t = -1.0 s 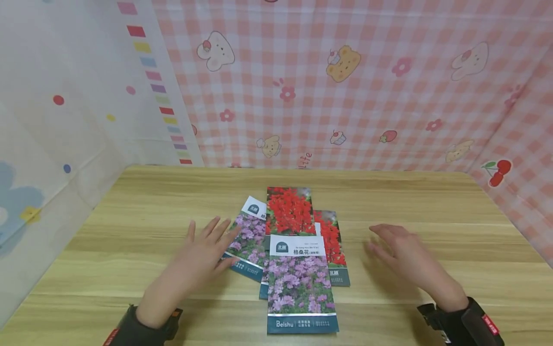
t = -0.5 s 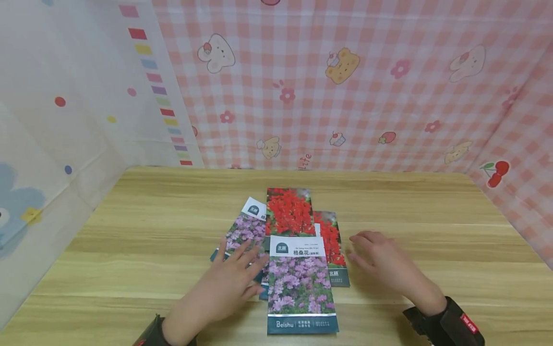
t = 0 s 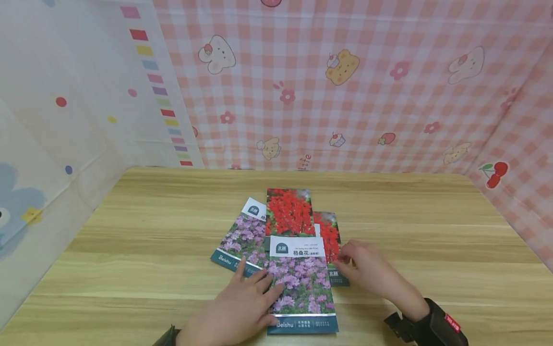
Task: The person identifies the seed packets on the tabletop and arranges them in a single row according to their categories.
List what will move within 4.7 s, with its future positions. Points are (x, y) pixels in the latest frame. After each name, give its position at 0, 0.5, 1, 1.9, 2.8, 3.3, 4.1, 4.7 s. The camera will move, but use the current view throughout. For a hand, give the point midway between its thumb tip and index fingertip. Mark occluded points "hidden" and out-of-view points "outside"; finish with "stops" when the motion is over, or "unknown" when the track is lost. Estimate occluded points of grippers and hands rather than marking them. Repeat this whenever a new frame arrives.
purple flower seed packet: (300, 283) (300, 283) (299, 282) (299, 280) (299, 267) (295, 260) (292, 254) (291, 261)
right hand: (331, 260) (322, 268) unknown

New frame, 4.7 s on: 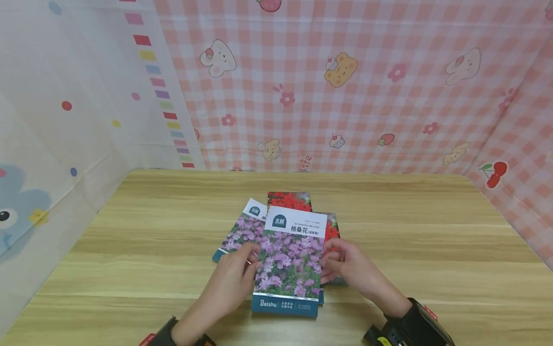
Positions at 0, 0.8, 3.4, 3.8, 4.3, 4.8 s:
purple flower seed packet: (291, 260) (256, 240) hidden hidden hidden (158, 252)
left hand: (261, 255) (232, 236) unknown
right hand: (316, 256) (316, 251) (273, 275) (266, 281) stops

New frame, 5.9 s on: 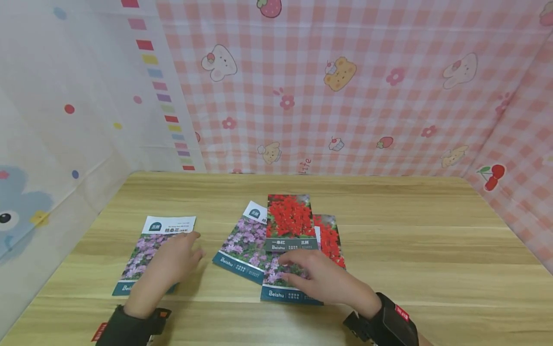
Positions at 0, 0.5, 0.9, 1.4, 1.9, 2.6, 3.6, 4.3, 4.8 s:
purple flower seed packet: (251, 243) (251, 243) (251, 244) (252, 244) (252, 243) (246, 240) (249, 229) (273, 240) (278, 242)
left hand: (204, 241) (226, 250) (227, 251) (228, 251) (227, 246) (216, 241) (216, 237) (238, 250) (246, 251)
right hand: (278, 266) (275, 280) (275, 289) (276, 292) (277, 293) (278, 293) (287, 264) (299, 244) (303, 242)

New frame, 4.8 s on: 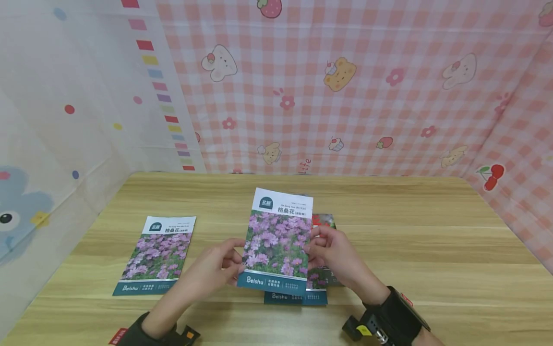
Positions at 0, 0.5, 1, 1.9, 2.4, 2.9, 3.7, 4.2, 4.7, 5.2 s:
purple flower seed packet: (278, 241) (276, 240) (263, 238) (221, 245) (217, 250) stops
left hand: (246, 251) (247, 246) (233, 245) (198, 250) (191, 259) (192, 261) (226, 270) (222, 267) (221, 265) (218, 264)
right hand: (303, 242) (301, 242) (293, 249) (270, 283) (262, 292) (254, 299) (249, 305) (246, 308) (246, 310) (250, 299)

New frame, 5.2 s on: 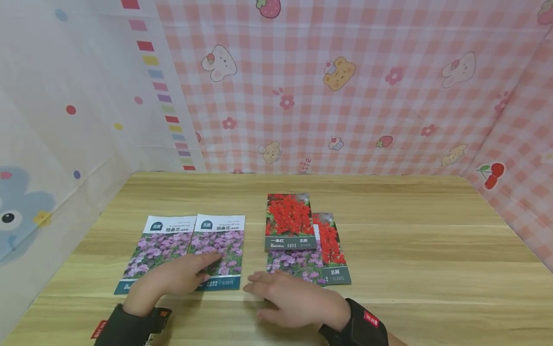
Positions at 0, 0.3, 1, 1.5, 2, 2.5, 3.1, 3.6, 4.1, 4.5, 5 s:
purple flower seed packet: (295, 262) (295, 262) (295, 262) (295, 262) (295, 262) (295, 263) (296, 261) (296, 261) (300, 260) (311, 257) (327, 252)
left hand: (218, 262) (219, 262) (227, 258) (255, 270) (270, 295) (270, 302) unknown
right hand: (250, 297) (258, 286) (273, 260) (298, 233) (315, 236) (318, 241) (317, 250) (318, 249) (320, 247) (328, 239) (340, 230)

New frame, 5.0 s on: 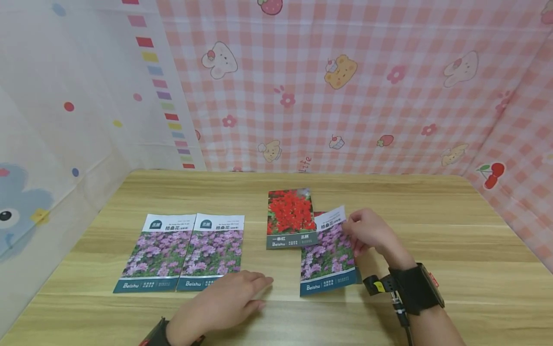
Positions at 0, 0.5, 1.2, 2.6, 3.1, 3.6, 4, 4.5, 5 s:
purple flower seed packet: (327, 252) (341, 244) (311, 238) (275, 227) (262, 229) (260, 236) (261, 238) (264, 243) (268, 250)
red flower seed packet: (290, 218) (290, 218) (290, 218) (290, 218) (290, 218) (292, 219) (305, 216) (319, 214) (323, 213)
red flower seed packet: (355, 265) (355, 265) (355, 265) (355, 265) (355, 265) (355, 265) (350, 247) (351, 260) (350, 261)
left hand: (269, 288) (269, 285) (264, 261) (245, 239) (238, 239) (238, 242) (239, 246) (240, 248) (244, 253)
right hand: (340, 229) (352, 223) (331, 226) (302, 228) (298, 237) (298, 247) (307, 243) (321, 238) (325, 237)

